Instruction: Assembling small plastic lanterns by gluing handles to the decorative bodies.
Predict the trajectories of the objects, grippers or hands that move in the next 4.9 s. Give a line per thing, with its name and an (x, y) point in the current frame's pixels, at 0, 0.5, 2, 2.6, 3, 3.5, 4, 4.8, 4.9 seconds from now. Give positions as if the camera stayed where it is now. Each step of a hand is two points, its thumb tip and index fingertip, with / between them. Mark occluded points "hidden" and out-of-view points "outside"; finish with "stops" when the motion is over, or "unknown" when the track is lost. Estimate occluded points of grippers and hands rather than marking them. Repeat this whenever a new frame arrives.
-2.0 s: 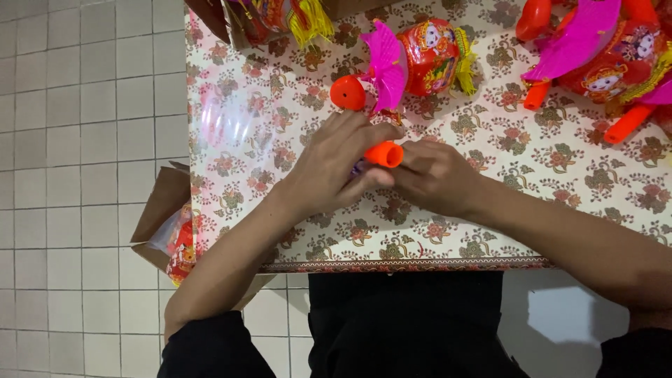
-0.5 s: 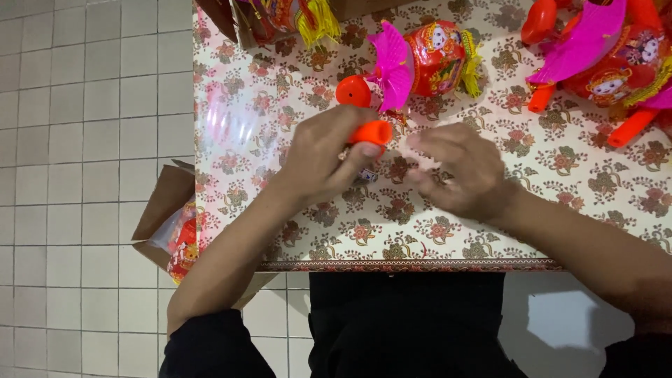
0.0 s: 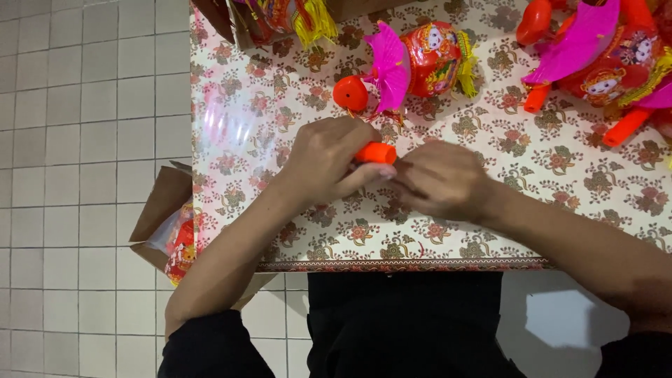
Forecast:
orange plastic handle tube: (373, 153) (376, 147) (424, 128) (423, 143) (407, 145) (419, 153) (407, 151) (419, 159) (419, 159)
blue and white battery: (392, 160) (422, 149) (415, 120) hidden hidden hidden hidden hidden hidden
left hand: (391, 171)/(376, 147) (394, 164)/(380, 139) (368, 138)/(376, 128) (386, 143)/(389, 126) (389, 150)/(395, 134) (393, 154)/(402, 142) (401, 161)/(395, 141) (395, 168)/(402, 150) (396, 167)/(402, 150)
right hand: (393, 190)/(397, 182) (437, 161)/(440, 150) (429, 132)/(414, 121) (407, 148)/(408, 125) (410, 149)/(413, 139) (414, 148)/(407, 141) (410, 160)/(417, 146) (407, 157)/(411, 149) (404, 161)/(412, 140)

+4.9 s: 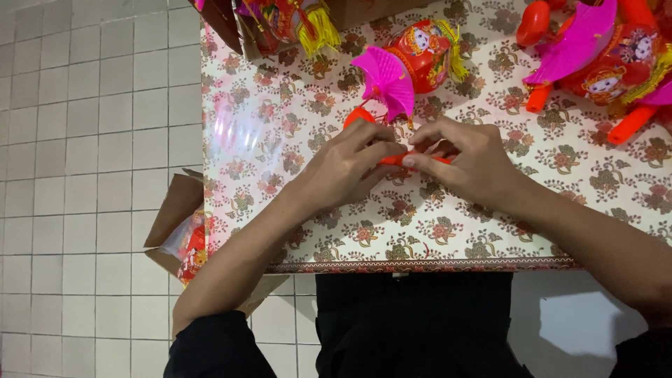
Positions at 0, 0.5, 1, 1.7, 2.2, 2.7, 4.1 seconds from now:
orange plastic handle tube: (420, 160) (410, 141) (422, 140) (411, 149) (414, 156) (427, 126) (407, 121)
left hand: (397, 168)/(403, 151) (390, 153)/(396, 131) (388, 151)/(391, 131) (394, 156)/(400, 130) (395, 162)/(411, 131) (388, 143)/(385, 106) (378, 132)/(367, 91)
right hand: (405, 162)/(412, 141) (424, 136)/(418, 130) (416, 147)/(415, 132) (427, 134)/(414, 140) (423, 141)/(414, 141) (435, 119)/(445, 96) (420, 135)/(419, 111)

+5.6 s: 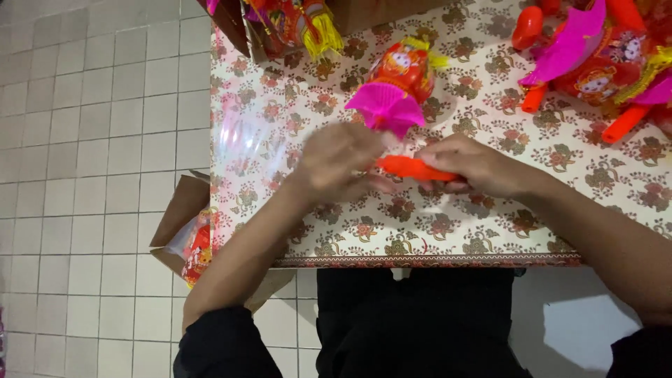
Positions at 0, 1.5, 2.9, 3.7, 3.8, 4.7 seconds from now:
red plastic lantern with pink roof and yellow fringe: (397, 84) (374, 105) (363, 88) (373, 93) (377, 96) (389, 111)
orange plastic handle tube: (423, 169) (477, 87) (432, 100) stops
left hand: (394, 187)/(393, 144) (356, 114)/(365, 81) (332, 105)/(348, 79) (336, 112)/(355, 81) (343, 117)/(362, 80) (354, 130)/(373, 89)
right hand: (427, 156)/(421, 189) (466, 94)/(468, 71) (393, 176)/(392, 170) (398, 186)/(396, 202) (400, 183)/(388, 183) (392, 177)/(391, 167)

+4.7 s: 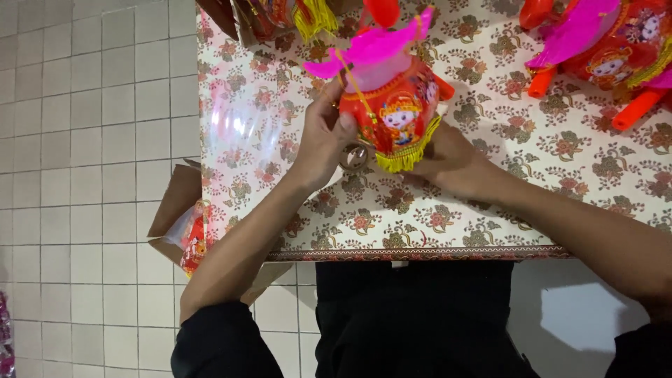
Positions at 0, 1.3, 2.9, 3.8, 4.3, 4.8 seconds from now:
red plastic lantern with pink roof and yellow fringe: (386, 97) (387, 101) (399, 129) (370, 94) (377, 99) (377, 101)
orange plastic handle tube: (444, 89) (444, 89) hidden (480, 76) (486, 82) (480, 82)
left hand: (348, 119)/(370, 73) (346, 126)/(372, 75) (367, 160)/(379, 121) (343, 101)/(350, 59) (353, 107)/(356, 59) (353, 106)/(358, 62)
right hand: (390, 166)/(389, 156) (402, 179)/(411, 179) (431, 96)/(434, 72) (488, 74)/(453, 78) (490, 79)/(461, 102) (487, 78)/(457, 105)

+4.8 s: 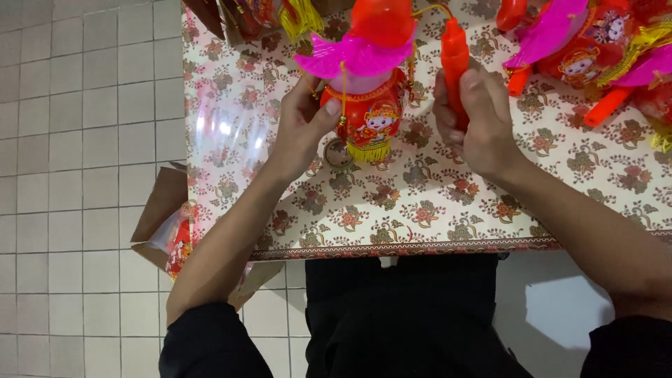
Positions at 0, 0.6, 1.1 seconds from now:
red plastic lantern with pink roof and yellow fringe: (362, 97) (336, 58) (300, 63)
orange plastic handle tube: (456, 71) (459, 44) (442, 64)
left hand: (338, 101)/(343, 60) (352, 98)/(308, 35) (321, 99)/(292, 29)
right hand: (466, 73)/(438, 101) (469, 55)/(449, 64) (442, 67)/(445, 61)

